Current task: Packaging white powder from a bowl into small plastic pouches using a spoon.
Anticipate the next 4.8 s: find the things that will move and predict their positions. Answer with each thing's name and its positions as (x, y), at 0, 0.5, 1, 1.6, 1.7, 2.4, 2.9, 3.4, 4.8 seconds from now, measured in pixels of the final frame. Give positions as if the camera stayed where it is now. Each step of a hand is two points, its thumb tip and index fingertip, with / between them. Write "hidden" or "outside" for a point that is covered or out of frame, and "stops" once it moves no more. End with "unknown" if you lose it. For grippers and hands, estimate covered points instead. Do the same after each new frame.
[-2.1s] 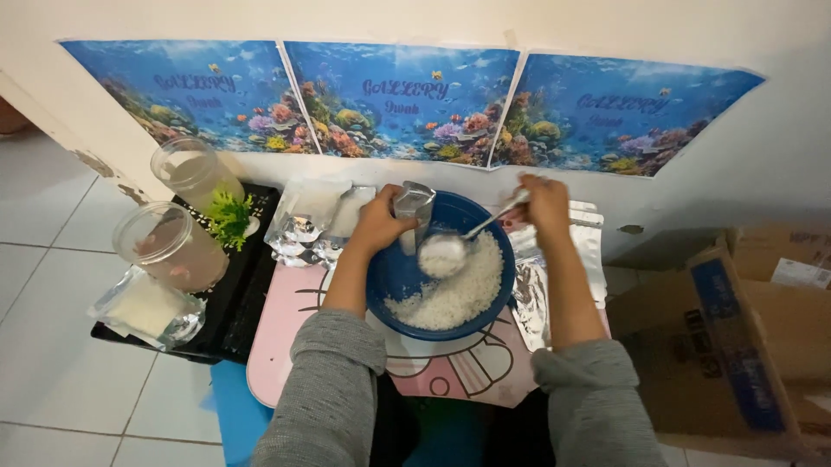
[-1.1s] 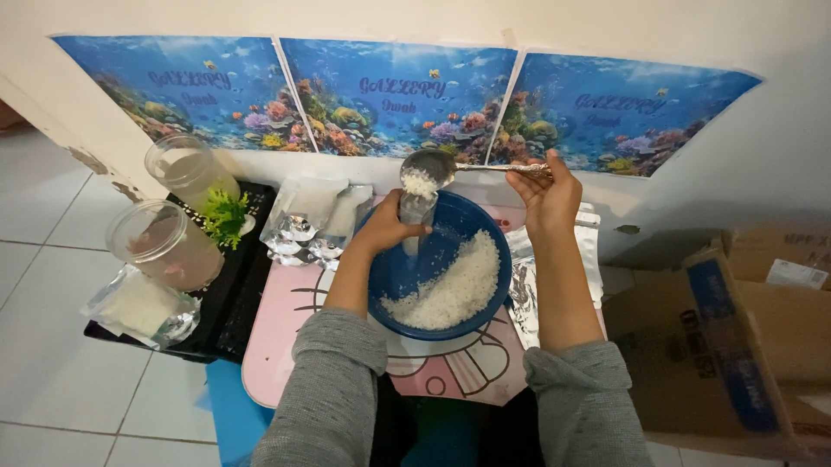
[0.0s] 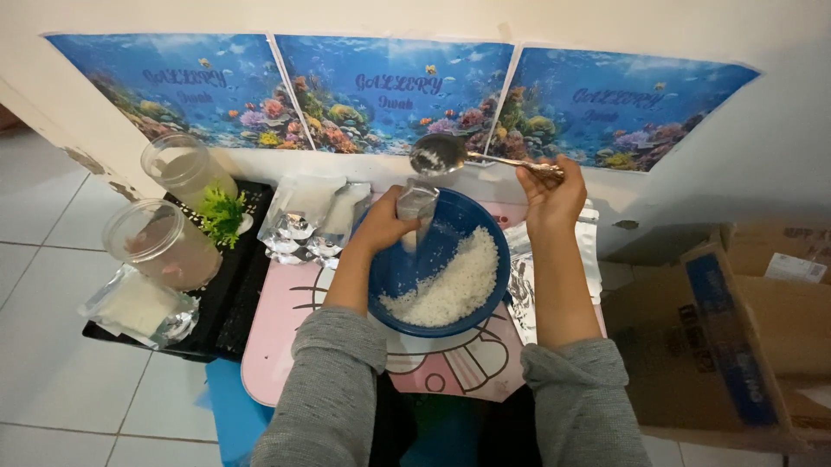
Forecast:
large metal spoon: (467, 156) (458, 198) (448, 236) (411, 265) (412, 264) (465, 230) (460, 157) (456, 153) (408, 233)
small silver and clear plastic pouch: (415, 213) (406, 207) (402, 199) (406, 203) (408, 204) (409, 208) (410, 213) (410, 211) (387, 174)
left hand: (428, 222)/(414, 196) (415, 218)/(402, 194) (411, 206)/(398, 183) (412, 211)/(399, 187) (414, 212)/(399, 188) (421, 222)/(405, 189) (427, 223)/(411, 189) (424, 223)/(409, 190) (402, 177)/(376, 154)
right hand: (563, 157)/(555, 165) (489, 177)/(479, 179) (475, 200)/(468, 207) (427, 216)/(423, 234) (429, 215)/(426, 234) (524, 167)/(514, 186) (567, 130)/(534, 146) (562, 135)/(532, 150) (452, 190)/(449, 202)

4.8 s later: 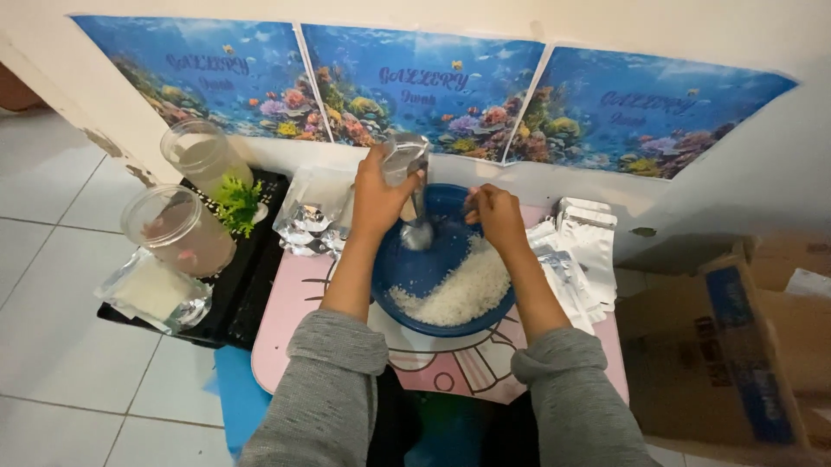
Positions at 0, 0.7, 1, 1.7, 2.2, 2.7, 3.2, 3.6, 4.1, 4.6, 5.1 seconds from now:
large metal spoon: (423, 231) (424, 269) (424, 268) (485, 174) (472, 158) (496, 151) (460, 229) (473, 239) (459, 248) (451, 265) (495, 231)
small silver and clear plastic pouch: (406, 171) (418, 197) (417, 209) stops
left hand: (421, 175)/(396, 150) (431, 201)/(413, 177) (431, 215)/(414, 188) (435, 227)/(422, 194) (439, 224)/(418, 192) (432, 239)/(402, 194) (426, 238)/(396, 189) (437, 234)/(411, 180) (430, 233)/(413, 186) stops
right hand: (470, 189)/(466, 201) (448, 212)/(445, 226) (452, 200)/(449, 217) (591, 143)/(563, 155) (576, 130)/(546, 142) (595, 125)/(578, 142) (464, 220)/(462, 215) (476, 240)/(474, 237) (461, 236)/(460, 234) (451, 227)/(451, 227) (551, 178)/(549, 188)

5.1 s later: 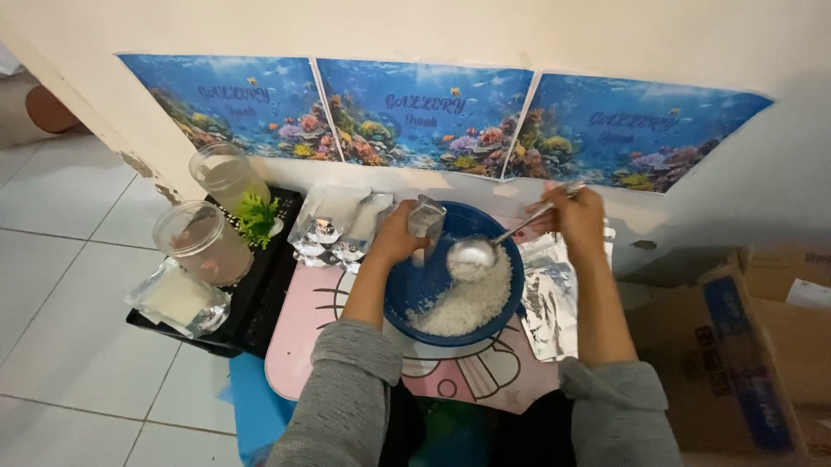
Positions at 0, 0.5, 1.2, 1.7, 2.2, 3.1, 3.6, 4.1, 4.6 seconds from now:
large metal spoon: (495, 241) (486, 184) (457, 192) (478, 177) (467, 243) (445, 264) (420, 288) (470, 252) (488, 179)
right hand: (546, 190)/(545, 200) (575, 165)/(566, 174) (497, 197)/(482, 194) (527, 177)/(513, 178) (481, 231)/(467, 227) (453, 248)/(439, 249) (417, 261)/(413, 263) (512, 196)/(515, 198) (577, 166)/(573, 166)

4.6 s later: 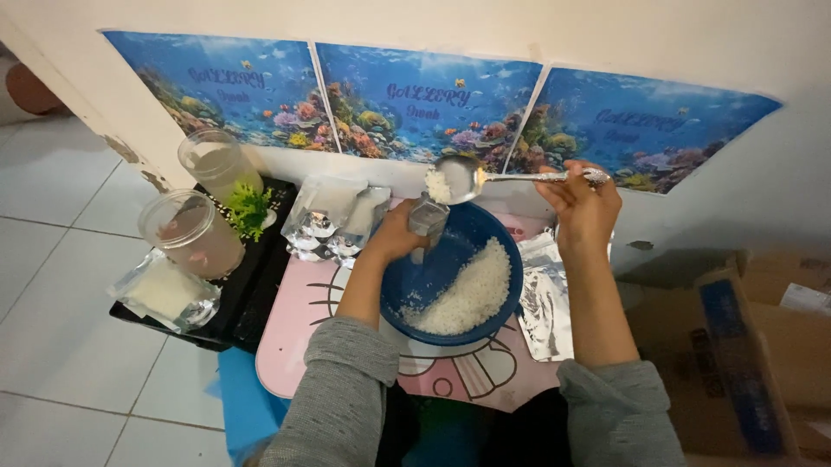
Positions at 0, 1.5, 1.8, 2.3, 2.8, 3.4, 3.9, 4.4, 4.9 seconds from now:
large metal spoon: (488, 176) (488, 199) (473, 227) (463, 245) (421, 277) (485, 223) (459, 182) (464, 173) (462, 185)
right hand: (579, 166)/(575, 166) (522, 180)/(518, 178) (481, 210)/(468, 206) (470, 221)/(461, 222) (421, 250)/(415, 256) (550, 177)/(550, 171) (539, 171)/(537, 167) (547, 171)/(545, 168) (531, 171)/(529, 167)

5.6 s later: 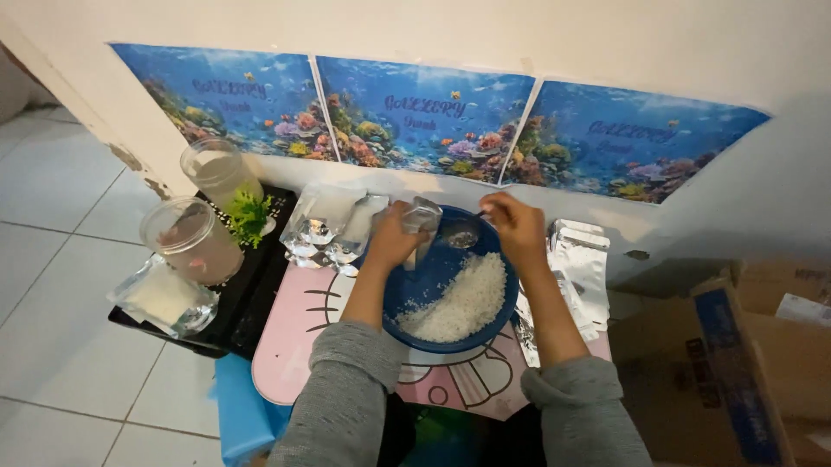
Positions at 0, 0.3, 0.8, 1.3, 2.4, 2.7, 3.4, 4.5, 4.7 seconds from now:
large metal spoon: (469, 224) (468, 239) (450, 264) (425, 270) (458, 188) (462, 188) (466, 178) (489, 192) (476, 217)
right hand: (486, 203)/(480, 203) (473, 217)/(464, 218) (465, 230)/(458, 229) (451, 220)/(448, 220) (540, 182)/(538, 181) (545, 187)/(544, 185) (550, 179)/(553, 178) (560, 176)/(562, 176) (506, 193)/(501, 190)

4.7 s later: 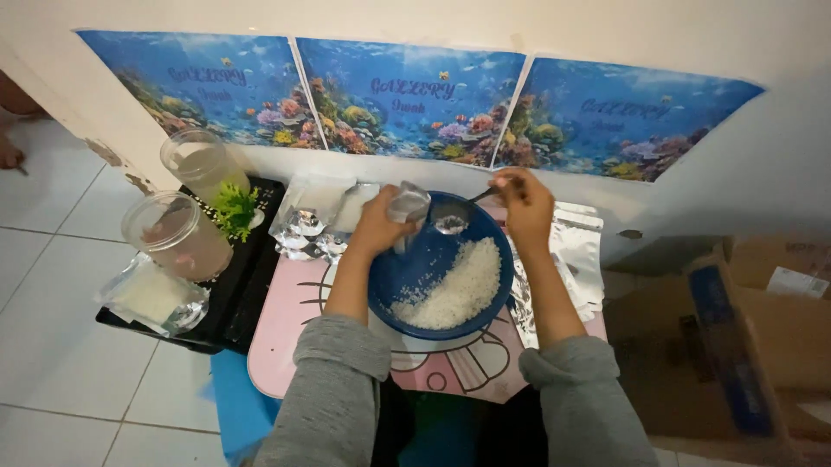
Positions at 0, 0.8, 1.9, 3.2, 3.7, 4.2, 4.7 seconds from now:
large metal spoon: (469, 204) (420, 265) (462, 185) (484, 169) (459, 229) (437, 251) (477, 228)
right hand: (499, 178)/(494, 175) (436, 224)/(431, 223) (549, 166)/(542, 166) (552, 150)/(551, 148) (462, 206)/(448, 207) (437, 219)/(428, 217) (535, 181)/(537, 168)

